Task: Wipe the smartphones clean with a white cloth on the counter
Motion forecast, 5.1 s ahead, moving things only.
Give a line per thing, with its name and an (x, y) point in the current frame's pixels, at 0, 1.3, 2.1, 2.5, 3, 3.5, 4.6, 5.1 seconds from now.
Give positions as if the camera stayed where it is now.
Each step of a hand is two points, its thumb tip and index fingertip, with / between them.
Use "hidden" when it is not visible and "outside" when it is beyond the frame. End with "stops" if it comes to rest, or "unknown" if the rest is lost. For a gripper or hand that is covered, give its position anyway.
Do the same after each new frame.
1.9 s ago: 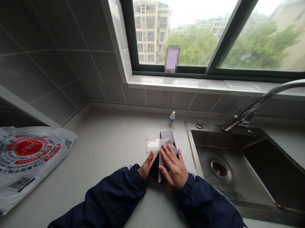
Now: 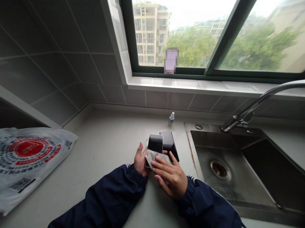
lilac smartphone: (154, 151) (160, 157) (158, 161) (160, 158) (159, 161) (158, 161) (159, 159) (158, 158)
white cloth: (156, 160) (158, 162) (163, 156) (159, 160) (164, 156) (164, 156) (160, 158) (158, 158)
left hand: (142, 143)/(160, 143) (150, 149)/(162, 155) (151, 149)/(164, 145) (151, 149)/(164, 152) (153, 151)/(167, 147) (153, 151)/(166, 147) (151, 148)/(164, 149) (150, 147)/(162, 153)
right hand: (158, 175)/(152, 171) (152, 183)/(150, 162) (160, 167)/(161, 150) (155, 178)/(151, 160) (162, 164)/(165, 148) (161, 165)/(165, 148) (155, 175)/(154, 156) (155, 177)/(150, 161)

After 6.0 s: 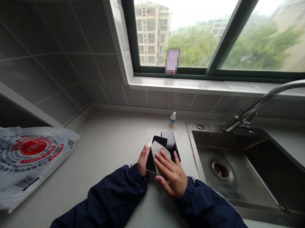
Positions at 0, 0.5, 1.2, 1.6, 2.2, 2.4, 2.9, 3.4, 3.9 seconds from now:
lilac smartphone: (156, 154) (154, 151) (157, 152) (160, 157) (160, 161) (160, 161) (162, 164) (161, 158) (156, 151)
white cloth: (160, 156) (156, 159) (156, 159) (159, 156) (166, 158) (167, 157) (165, 158) (157, 161) (158, 154)
left hand: (147, 145)/(159, 142) (142, 143)/(160, 144) (145, 146)/(164, 153) (149, 151)/(166, 150) (151, 153)/(166, 147) (151, 152)/(166, 147) (156, 158)/(170, 148) (149, 151)/(165, 151) (142, 143)/(158, 140)
right hand: (159, 176)/(155, 160) (158, 180)/(151, 168) (153, 184)/(148, 164) (155, 176)/(153, 158) (166, 161)/(169, 145) (169, 160)/(171, 144) (163, 165)/(165, 148) (154, 178)/(152, 158) (160, 169)/(153, 162)

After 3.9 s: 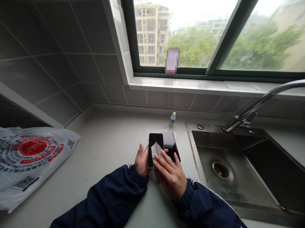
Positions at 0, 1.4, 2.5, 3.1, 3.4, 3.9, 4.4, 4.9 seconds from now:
white cloth: (158, 154) (168, 168) (155, 163) (162, 158) (161, 155) stops
left hand: (142, 143)/(158, 140) (155, 153)/(158, 143) (146, 144)/(161, 146) (150, 146)/(164, 145) (148, 145)/(161, 145) stops
right hand: (160, 169)/(153, 162) (170, 155)/(164, 155) (152, 183)/(149, 164) (156, 170)/(158, 151) (155, 175)/(152, 159) stops

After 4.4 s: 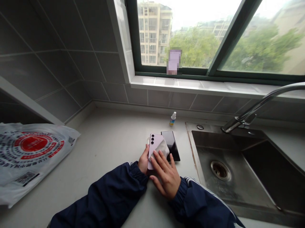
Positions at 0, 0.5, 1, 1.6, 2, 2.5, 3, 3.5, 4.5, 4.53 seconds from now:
lilac smartphone: (155, 152) (156, 152) (157, 153) (156, 153) (156, 153) (156, 153) (156, 153) (160, 159) (160, 162) (160, 162)
white cloth: (161, 153) (161, 153) (164, 151) (162, 152) (161, 152) (161, 151) (162, 151) (169, 146) (170, 149) (170, 149)
left hand: (149, 144)/(162, 145) (150, 144)/(162, 146) (150, 144)/(162, 145) (150, 144)/(162, 146) (151, 144)/(162, 147) (151, 144)/(162, 147) (151, 144)/(163, 148) (157, 148)/(165, 146) (159, 151)/(166, 146) (159, 151)/(166, 146)
right hand: (153, 175)/(151, 158) (154, 173)/(152, 157) (157, 170)/(155, 154) (156, 173)/(153, 157) (155, 175)/(153, 158) (154, 176)/(152, 159) (154, 176)/(152, 158) (161, 165)/(162, 148) (163, 164)/(166, 147) (163, 164)/(166, 147)

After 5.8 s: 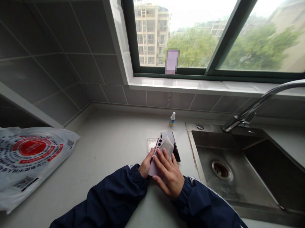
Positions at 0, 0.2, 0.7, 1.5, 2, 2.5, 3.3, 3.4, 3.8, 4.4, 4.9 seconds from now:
lilac smartphone: (158, 158) (157, 155) (157, 156) (160, 162) (162, 167) (153, 151) (160, 164) (160, 165) (160, 166) (155, 154) (157, 157)
white cloth: (166, 149) (163, 150) (163, 155) (167, 155) (174, 145) (163, 152) (177, 144) (178, 143) (173, 146) (159, 153) (164, 152)
left hand: (154, 148)/(165, 149) (152, 146)/(165, 148) (151, 147)/(167, 146) (153, 152)/(171, 158) (157, 154)/(174, 167) (146, 144)/(160, 142) (153, 150)/(167, 150) (154, 151)/(169, 152) (155, 151)/(170, 154) (147, 143)/(162, 142) (150, 145)/(164, 145)
right hand: (156, 176)/(154, 156) (154, 180)/(151, 161) (163, 166)/(156, 162) (167, 162)/(161, 165) (172, 158)/(168, 147) (157, 174)/(155, 160) (168, 160)/(168, 146) (169, 160)/(169, 145) (166, 162)/(164, 149) (157, 172)/(153, 158) (159, 169)/(158, 153)

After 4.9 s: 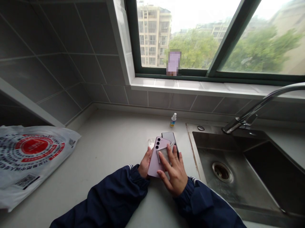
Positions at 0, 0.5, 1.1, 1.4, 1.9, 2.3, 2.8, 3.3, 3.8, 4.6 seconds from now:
lilac smartphone: (158, 158) (153, 152) (158, 157) (162, 164) (162, 167) (160, 160) (154, 153) (155, 153) (156, 150) (161, 148)
white cloth: (165, 153) (157, 161) (156, 165) (163, 157) (165, 155) (160, 159) (157, 161) (159, 161) (164, 161) (165, 175)
left hand: (151, 146)/(165, 146) (143, 143)/(160, 143) (147, 145)/(166, 150) (152, 151)/(168, 152) (157, 155)/(169, 150) (150, 149)/(165, 152) (144, 142)/(160, 144) (149, 147)/(158, 145) (153, 147)/(160, 143) (146, 143)/(154, 137)
right hand: (160, 169)/(160, 153) (149, 189)/(146, 170) (150, 191)/(148, 166) (156, 178)/(155, 158) (162, 169)/(162, 151) (155, 180)/(152, 161) (158, 175)/(150, 166) (162, 172)/(153, 167) (167, 170)/(160, 161) (166, 163)/(164, 159)

